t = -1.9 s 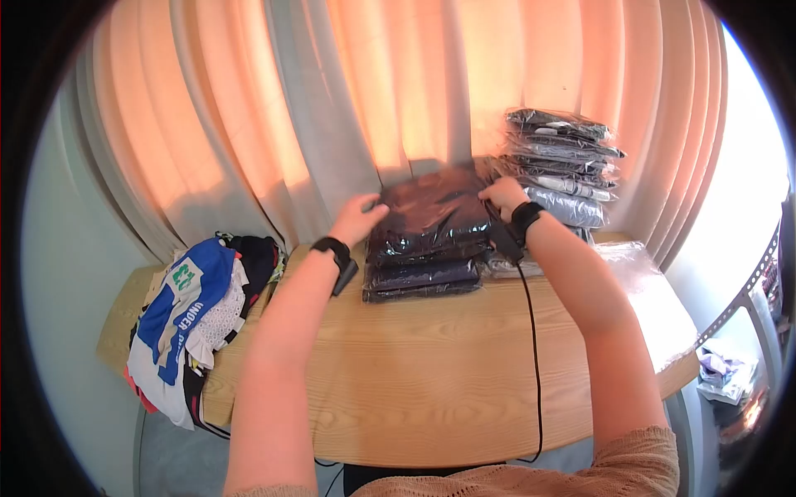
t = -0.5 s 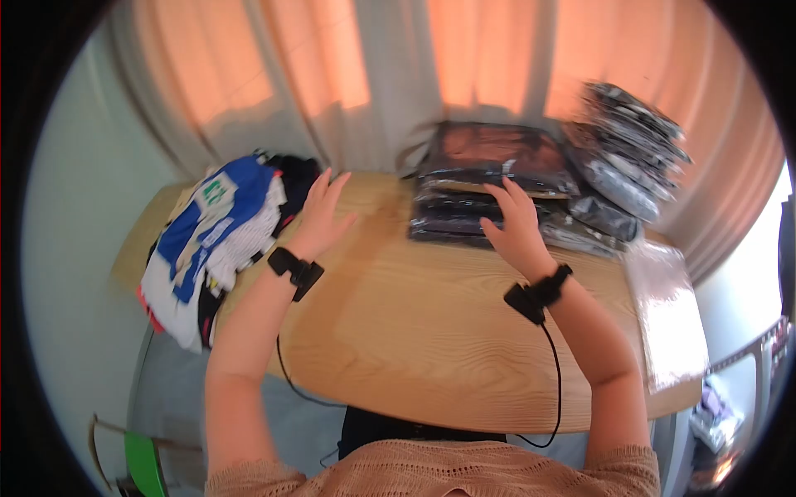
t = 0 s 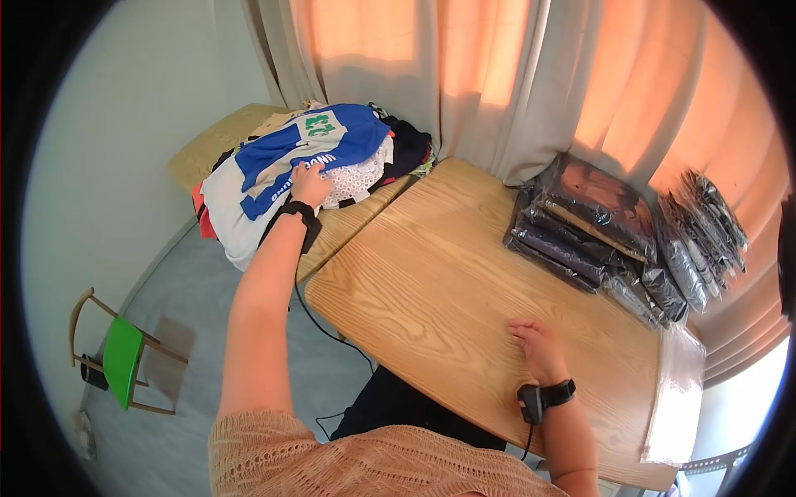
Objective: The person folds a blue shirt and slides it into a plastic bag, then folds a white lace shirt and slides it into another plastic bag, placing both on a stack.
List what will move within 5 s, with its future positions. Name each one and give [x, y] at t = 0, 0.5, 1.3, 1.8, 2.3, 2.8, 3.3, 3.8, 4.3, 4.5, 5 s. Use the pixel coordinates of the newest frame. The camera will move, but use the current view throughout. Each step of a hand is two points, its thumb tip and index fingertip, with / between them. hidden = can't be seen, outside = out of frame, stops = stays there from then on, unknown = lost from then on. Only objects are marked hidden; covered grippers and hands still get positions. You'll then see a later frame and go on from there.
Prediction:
blue sweatshirt with white stripe: [305, 147] [310, 146] [443, 269] [413, 307] [480, 342] [535, 368] [545, 367] [553, 361] [561, 364] [577, 368] [561, 368]
left hand: [330, 181]/[320, 165] [297, 174]/[296, 171] [474, 334]/[486, 327] [339, 296]/[344, 271] [389, 340]/[406, 300] [450, 276]/[449, 261] [462, 266]/[455, 259] [475, 268]/[462, 245] [502, 307]/[498, 299] [517, 298]/[517, 286] [433, 340]/[429, 326]
right hand: [521, 328]/[515, 322] [529, 329]/[523, 325] [542, 322]/[522, 321] [498, 315]/[499, 307] [554, 375]/[563, 367] [618, 374]/[628, 361] [605, 329]/[607, 325] [612, 386]/[619, 366] unknown

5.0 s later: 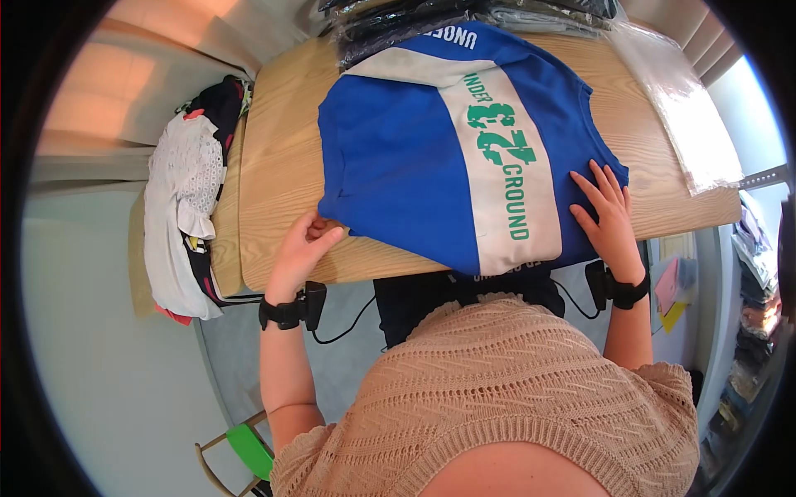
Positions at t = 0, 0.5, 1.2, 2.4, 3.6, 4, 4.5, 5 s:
blue sweatshirt with white stripe: [466, 149] [478, 152] [464, 181] [475, 163] [475, 166] [485, 158] stops
left hand: [337, 230]/[332, 217] [360, 218]/[348, 206] [321, 292]/[323, 298] [323, 234]/[340, 213] [357, 259]/[355, 225] [331, 194]/[317, 163] [448, 80]/[448, 58] [401, 49]/[394, 40]
right hand: [577, 206]/[578, 175] [581, 263]/[581, 259] [619, 259]/[604, 251] [613, 245]/[615, 239] [615, 216]/[623, 216] [632, 216]/[638, 217] [646, 207]/[636, 218] [640, 212]/[638, 218]

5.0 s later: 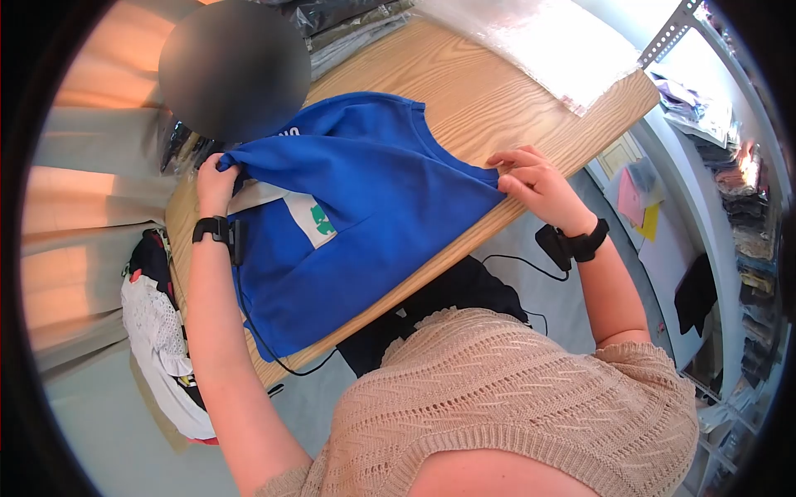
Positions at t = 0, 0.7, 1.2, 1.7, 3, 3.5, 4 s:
blue sweatshirt with white stripe: [354, 211] [345, 222] [327, 234] [320, 234] [323, 228] [293, 249] [327, 217]
left hand: [235, 164]/[228, 158] [233, 323]/[225, 319] [219, 333]/[209, 329] [227, 346]/[223, 325] [247, 295]/[247, 275] [240, 339]/[213, 304] [216, 258]/[213, 245]
right hand: [503, 185]/[508, 191] [502, 196]/[510, 190] [500, 197]/[503, 190] [491, 208]/[470, 192] [474, 216]/[471, 213] [476, 193]/[467, 188] [286, 132]/[285, 113]

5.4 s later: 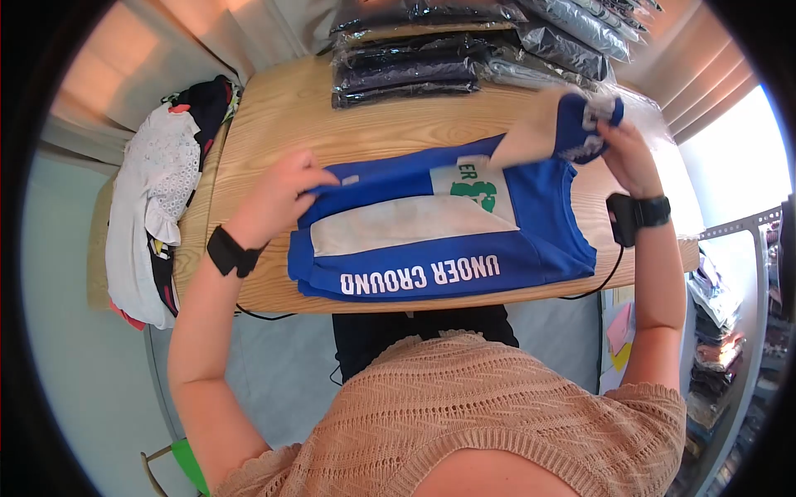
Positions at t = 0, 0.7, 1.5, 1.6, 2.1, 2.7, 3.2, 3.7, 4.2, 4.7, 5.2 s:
blue sweatshirt with white stripe: [442, 224] [474, 220] [496, 214] [497, 223] [488, 226] [443, 222] [423, 226] [441, 230] [431, 232] [438, 232] [451, 237]
left hand: [306, 194]/[327, 177] [477, 196]/[537, 163] [429, 351]/[470, 339] [428, 385]/[467, 379] [412, 329]/[430, 294] [294, 191]/[293, 174] [291, 204]/[296, 221] [302, 211]/[315, 208] [299, 218]/[315, 233] [304, 226]/[315, 234] [349, 211]/[354, 192]
right hand: [603, 117]/[587, 106] [519, 258]/[532, 247] [564, 162]/[559, 137] [566, 162]/[560, 138] [572, 164]/[565, 163] [564, 162]/[564, 163] [539, 210]/[533, 174] [441, 273]/[437, 235] [382, 300]/[370, 254] [437, 253]/[448, 208] [414, 290]/[408, 245]

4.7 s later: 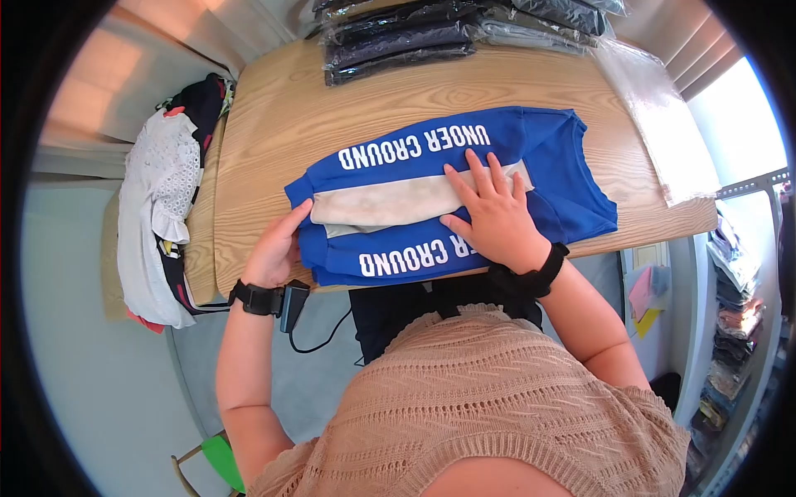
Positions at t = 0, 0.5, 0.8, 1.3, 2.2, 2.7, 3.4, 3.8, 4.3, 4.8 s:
blue sweatshirt with white stripe: [448, 196] [461, 199] [502, 191] [493, 192] [514, 186] [520, 183] [523, 200] [526, 195] [515, 190] [588, 125]
left hand: [307, 203]/[321, 211] [348, 177]/[353, 159] [471, 160]/[434, 140] [368, 186]/[358, 172] [492, 142]/[505, 150] [526, 220]/[537, 166] [553, 213]/[557, 178] [539, 190]/[545, 158] [503, 123]/[476, 118] [558, 163]/[564, 134]
right hand: [448, 218]/[455, 169] [427, 258]/[416, 211] [521, 165]/[485, 165] [486, 195]/[487, 156] [534, 208]/[506, 188] [551, 200]/[528, 174] [579, 266]/[567, 266] [558, 243]/[560, 210] [556, 245]/[562, 214] [597, 201]/[595, 173]

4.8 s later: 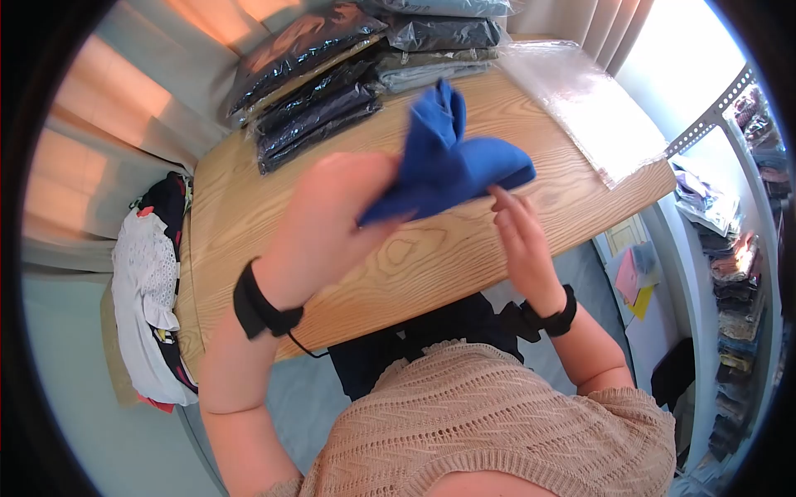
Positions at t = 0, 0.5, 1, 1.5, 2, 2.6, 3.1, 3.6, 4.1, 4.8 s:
blue sweatshirt with white stripe: [445, 159] [440, 218] [449, 207] stops
clear plastic bag: [588, 108] [588, 108] [588, 108] [590, 101] [585, 92] [572, 127] [371, 189] [331, 252] [291, 247] [270, 263]
clear plastic bag: hidden hidden hidden hidden hidden [618, 123] [618, 123] [602, 134] [586, 103] [566, 112]
left hand: [399, 216]/[397, 187] [443, 283]/[449, 229] [419, 271]/[422, 228] [318, 295]/[306, 269] [316, 294]/[304, 269] [320, 300]/[305, 266] [347, 260]/[357, 235] [258, 299]/[250, 276] [246, 309]/[238, 294] [224, 329]/[218, 318]
right hand: [492, 222]/[488, 194] [501, 205]/[475, 206] [474, 213]/[469, 194] [589, 138]/[591, 136] [591, 138]/[601, 138] [584, 139]/[574, 151] [414, 318]/[408, 306] [589, 204]/[595, 171] [624, 170]/[605, 160] [520, 218]/[502, 223]

